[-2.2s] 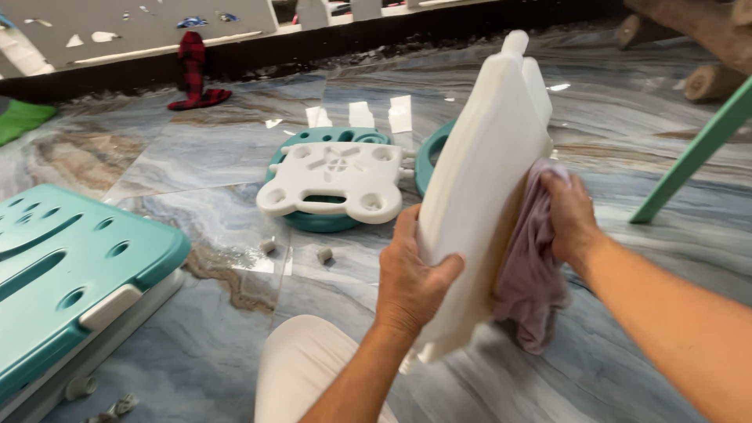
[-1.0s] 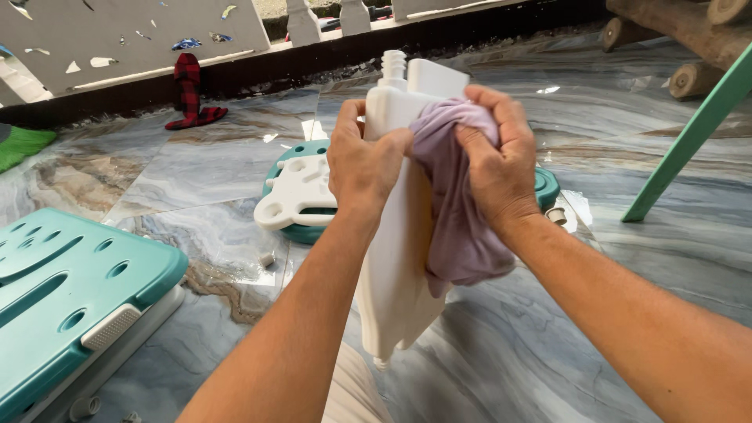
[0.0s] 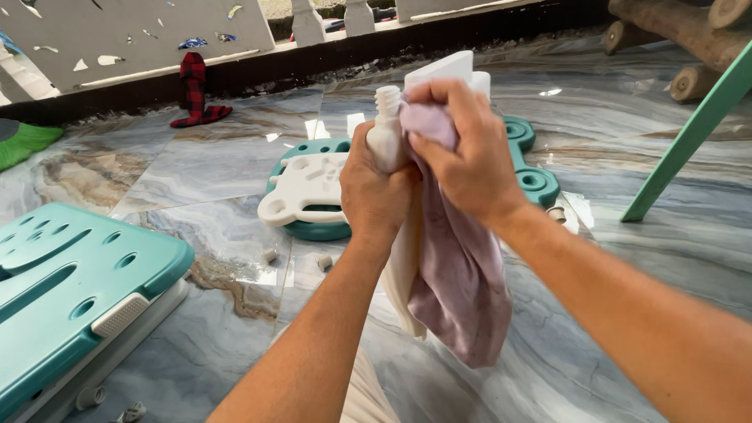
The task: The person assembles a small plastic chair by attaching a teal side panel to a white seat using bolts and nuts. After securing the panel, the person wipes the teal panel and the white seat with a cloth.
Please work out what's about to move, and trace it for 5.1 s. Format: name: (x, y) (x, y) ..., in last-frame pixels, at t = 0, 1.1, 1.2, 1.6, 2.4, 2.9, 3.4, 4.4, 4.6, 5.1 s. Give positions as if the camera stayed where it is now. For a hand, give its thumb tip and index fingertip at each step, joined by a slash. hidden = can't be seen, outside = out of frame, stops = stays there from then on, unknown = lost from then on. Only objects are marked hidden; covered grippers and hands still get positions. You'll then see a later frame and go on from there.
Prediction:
white plastic chair panel: (411, 223) (418, 175) (411, 194) (419, 196) (439, 196) (448, 199) (431, 238) (389, 310) (385, 303) (383, 304)
lilac cloth: (458, 247) (436, 257) (453, 217) (475, 207) (509, 213) (541, 219) (576, 225) (456, 294) (456, 298) (454, 320)
left hand: (411, 163)/(384, 126) (398, 181)/(378, 148) (405, 172)/(385, 139) (419, 178)/(414, 131) (398, 189)/(412, 135) (383, 199)/(390, 153) (331, 237)/(341, 195) (331, 211)/(330, 195) (318, 200)/(339, 196) (329, 205)/(329, 209)
right hand: (412, 136)/(419, 103) (445, 132)/(471, 102) (441, 124)/(462, 79) (485, 93)/(479, 52) (532, 112)/(535, 70) (558, 114)/(544, 94) (541, 148)/(501, 103) (400, 250)/(373, 213) (385, 249)/(366, 219) (370, 259)/(363, 242)

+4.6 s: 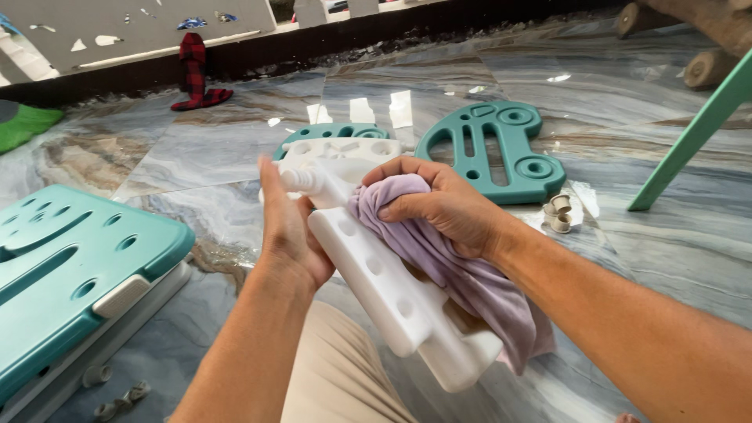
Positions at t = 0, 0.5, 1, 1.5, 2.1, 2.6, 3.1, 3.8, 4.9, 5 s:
white plastic chair panel: (388, 276) (385, 278) (378, 287) (380, 294) (378, 264) (381, 256) (372, 238) (380, 252) (373, 243) (371, 259)
lilac cloth: (458, 268) (456, 292) (450, 306) (456, 313) (464, 287) (475, 266) (448, 275) (450, 266) (420, 304) (423, 289)
left hand: (321, 172)/(342, 170) (332, 178)/(332, 183) (320, 169)/(327, 178) (315, 171)/(326, 181) (321, 172)/(328, 180) (311, 175)/(317, 183) (320, 163)/(325, 171) (320, 165)/(326, 172) (316, 171)/(319, 162) (319, 173)/(318, 160)
right hand: (388, 219)/(369, 189) (373, 231)/(367, 215) (338, 228)/(329, 222) (335, 251)/(319, 247) (401, 215)/(383, 218) (351, 301)/(333, 282) (346, 267)/(340, 274) (325, 248)/(322, 239) (376, 247)/(362, 238) (388, 211)/(374, 192)

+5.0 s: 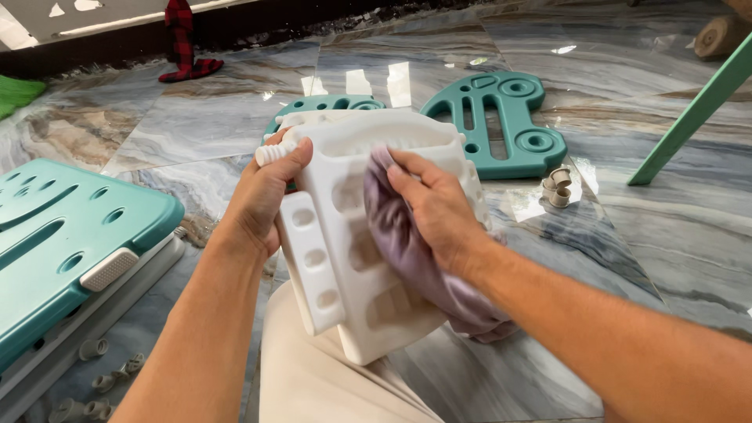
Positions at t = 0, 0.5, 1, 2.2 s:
white plastic chair panel: (364, 229) (385, 234) (378, 246) (387, 253)
lilac cloth: (417, 258) (463, 265) (464, 249) (461, 229)
left hand: (309, 140)/(310, 128) (344, 182)/(324, 137) (334, 194)/(317, 145) (341, 222)/(329, 164)
right hand: (381, 180)/(367, 161) (394, 177)/(369, 151) (383, 187)/(365, 164) (359, 213)/(318, 199)

